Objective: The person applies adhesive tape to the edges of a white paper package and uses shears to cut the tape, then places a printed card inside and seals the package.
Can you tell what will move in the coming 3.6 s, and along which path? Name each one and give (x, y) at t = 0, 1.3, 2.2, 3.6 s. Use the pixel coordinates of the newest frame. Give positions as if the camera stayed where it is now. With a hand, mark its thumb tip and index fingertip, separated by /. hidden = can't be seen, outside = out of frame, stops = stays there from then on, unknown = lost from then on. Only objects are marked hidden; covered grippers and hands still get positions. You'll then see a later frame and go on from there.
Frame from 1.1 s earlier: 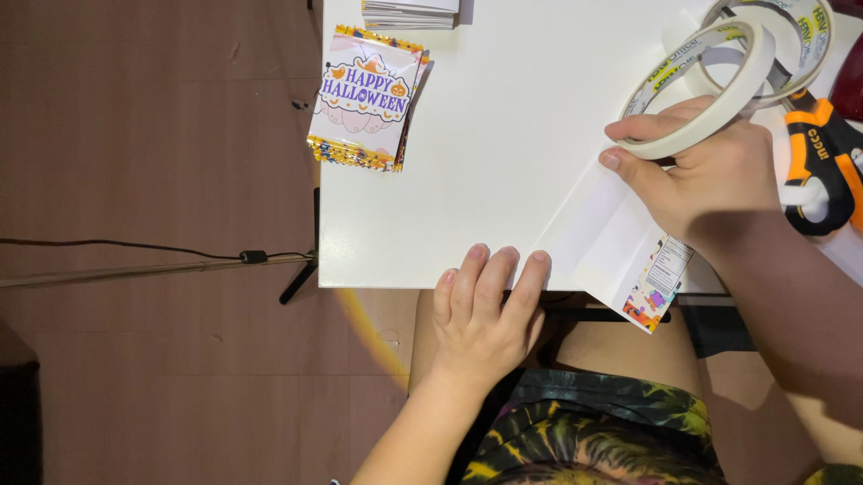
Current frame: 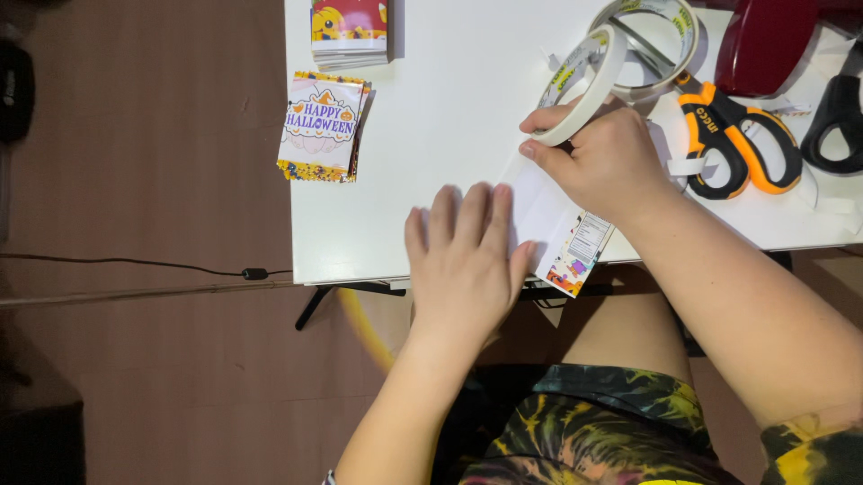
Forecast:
white adhesive tape roll: (580, 86) (603, 92) (587, 112) (587, 112)
white paper wrapper with colorful printed edge: (550, 226) (556, 231) (553, 272) (561, 241)
orange and black shears: (709, 119) (709, 119) (706, 104) outside
left hand: (534, 240)/(501, 187) (543, 142)/(530, 174) (547, 198)/(508, 210) (532, 187)/(533, 183)
right hand: (528, 143)/(528, 124) (569, 131)/(543, 123) (742, 163)/(736, 111) outside

